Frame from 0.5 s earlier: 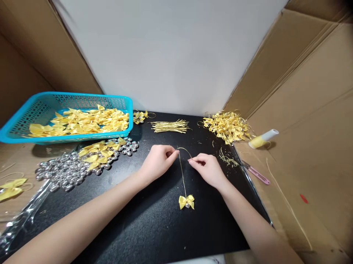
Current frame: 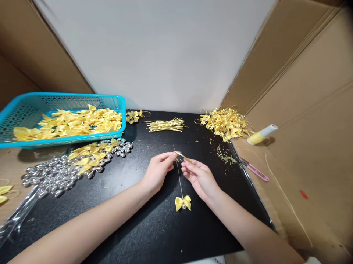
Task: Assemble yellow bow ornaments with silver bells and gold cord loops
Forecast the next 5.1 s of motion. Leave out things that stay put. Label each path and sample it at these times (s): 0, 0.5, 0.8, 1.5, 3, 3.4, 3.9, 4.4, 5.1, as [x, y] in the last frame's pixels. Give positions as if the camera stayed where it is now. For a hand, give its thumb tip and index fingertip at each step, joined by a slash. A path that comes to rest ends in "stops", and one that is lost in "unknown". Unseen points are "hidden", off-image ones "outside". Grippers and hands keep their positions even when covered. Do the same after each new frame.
gold cord loop: [183, 156] [185, 161] [186, 161] [186, 163] [187, 174] [186, 173] [187, 174] [183, 170] [184, 181]
left hand: [180, 153]/[181, 155] [184, 157]/[183, 157] [185, 159]/[185, 160] [185, 158]/[184, 159] [183, 164]/[183, 172] [184, 166]/[183, 174] [184, 169]/[184, 175] [181, 165]/[181, 172] [181, 177]/[182, 183]
right hand: [185, 162]/[184, 160] [185, 164]/[186, 161] [185, 163]/[187, 160] [185, 164]/[188, 162] [184, 166]/[185, 164] [185, 167]/[185, 164] [185, 168]/[185, 165] [185, 167]/[187, 161] [184, 174]/[190, 185]

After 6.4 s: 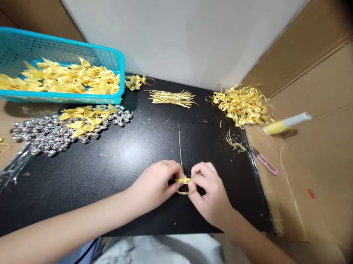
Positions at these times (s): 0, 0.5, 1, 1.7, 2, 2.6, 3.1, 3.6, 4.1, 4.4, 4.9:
yellow bow with silver bell and thread: [184, 180] [186, 167] [186, 167] [188, 170] [187, 170] [189, 167] [187, 168] [187, 170] [186, 167] [182, 166] [178, 163]
gold cord loop: [186, 188] [190, 179] [191, 176] [190, 183] [192, 179] [192, 178] [189, 178] [188, 179] [186, 170] [184, 166] [179, 159]
left hand: [181, 182]/[180, 184] [188, 173]/[186, 172] [187, 173]/[187, 174] [188, 174]/[188, 174] [185, 176]/[188, 172] [190, 174]/[190, 172] [190, 176]/[186, 173] [190, 176]/[185, 180] [188, 172]/[182, 177] [185, 171]/[178, 175] [182, 166]/[175, 170]
right hand: [192, 181]/[191, 193] [190, 171]/[187, 180] [193, 170]/[191, 179] [190, 171]/[190, 181] [192, 170]/[193, 181] [192, 169]/[191, 179] [191, 171]/[190, 180] [190, 172]/[189, 181] [194, 168]/[197, 181] [187, 170]/[182, 163] [185, 164]/[182, 170]

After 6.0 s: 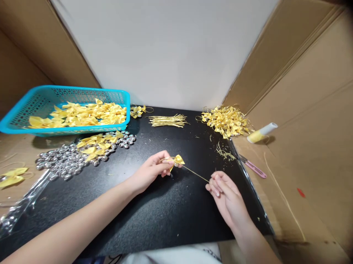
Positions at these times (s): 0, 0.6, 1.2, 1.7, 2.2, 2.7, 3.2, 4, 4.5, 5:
yellow bow with silver bell and thread: [176, 162] [188, 178] [178, 161] [179, 163] [179, 164] stops
gold cord loop: [169, 161] [177, 177] [170, 159] [169, 161] [170, 162] [172, 163] [171, 164] [170, 162] stops
left hand: [178, 163]/[169, 165] [188, 179]/[179, 179] [179, 161]/[174, 166] [179, 162]/[174, 166] [180, 165]/[174, 167] [180, 166]/[176, 169] [180, 166]/[175, 169] [181, 166]/[178, 170] stops
right hand: [215, 175]/[213, 178] [190, 154]/[191, 159] [189, 167]/[184, 170] [189, 166]/[184, 169] [189, 167]/[183, 171] [188, 167]/[184, 171] [188, 168]/[184, 172] [183, 166]/[183, 173] [185, 165]/[184, 173] [189, 166]/[185, 174]

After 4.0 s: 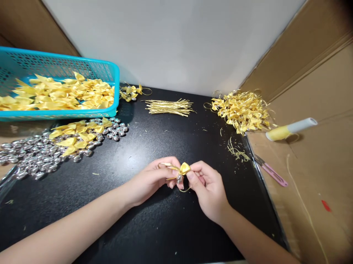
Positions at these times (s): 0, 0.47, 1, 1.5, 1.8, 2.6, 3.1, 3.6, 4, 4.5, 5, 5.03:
gold cord loop: [169, 166] [167, 165] [168, 166] [169, 167] [168, 168] [170, 170] [169, 172] [170, 168] [170, 171] [172, 166] [177, 167] [177, 168]
right hand: [187, 172]/[185, 181] [188, 171]/[186, 180] [194, 173]/[188, 184] [194, 174]/[188, 184] [195, 176]/[190, 187] [197, 174]/[192, 187] [192, 173]/[188, 185] [191, 171]/[189, 177] [189, 170]/[187, 179] [186, 174]/[180, 168] [186, 169]/[181, 172] [186, 169]/[181, 172]

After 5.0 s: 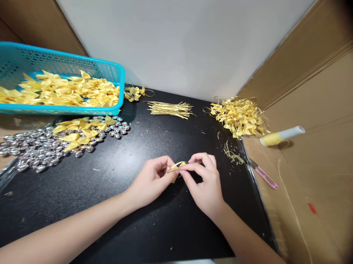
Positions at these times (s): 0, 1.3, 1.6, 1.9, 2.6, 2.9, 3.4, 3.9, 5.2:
yellow bow with silver bell and thread: [177, 169] [176, 163] [176, 164] [177, 163] [181, 163] stops
gold cord loop: [176, 166] [169, 161] [171, 159] [173, 157] [174, 155] [174, 155] stops
left hand: [181, 171]/[173, 177] [178, 164]/[170, 168] [178, 164]/[171, 169] [179, 164]/[173, 168] [179, 163]/[177, 169] [180, 162]/[176, 170] [179, 164]/[173, 174] [179, 165]/[172, 178] [180, 167]/[176, 178]
right hand: [184, 168]/[180, 171] [233, 164]/[240, 162] [253, 160]/[265, 159] [243, 162]/[253, 162] [186, 171]/[184, 169] [186, 172]/[188, 172] stops

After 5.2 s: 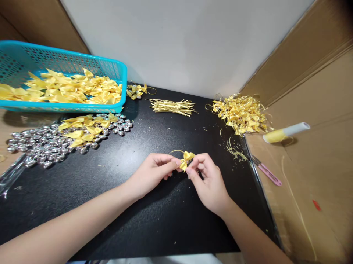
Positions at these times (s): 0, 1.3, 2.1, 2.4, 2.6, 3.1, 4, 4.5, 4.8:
left hand: [183, 163]/[179, 174] [182, 162]/[178, 173] [176, 160]/[176, 145] [178, 162]/[181, 160] [178, 163]/[180, 162] [177, 161]/[177, 165] [179, 164]/[181, 168] [180, 166]/[182, 170] [181, 167]/[182, 170]

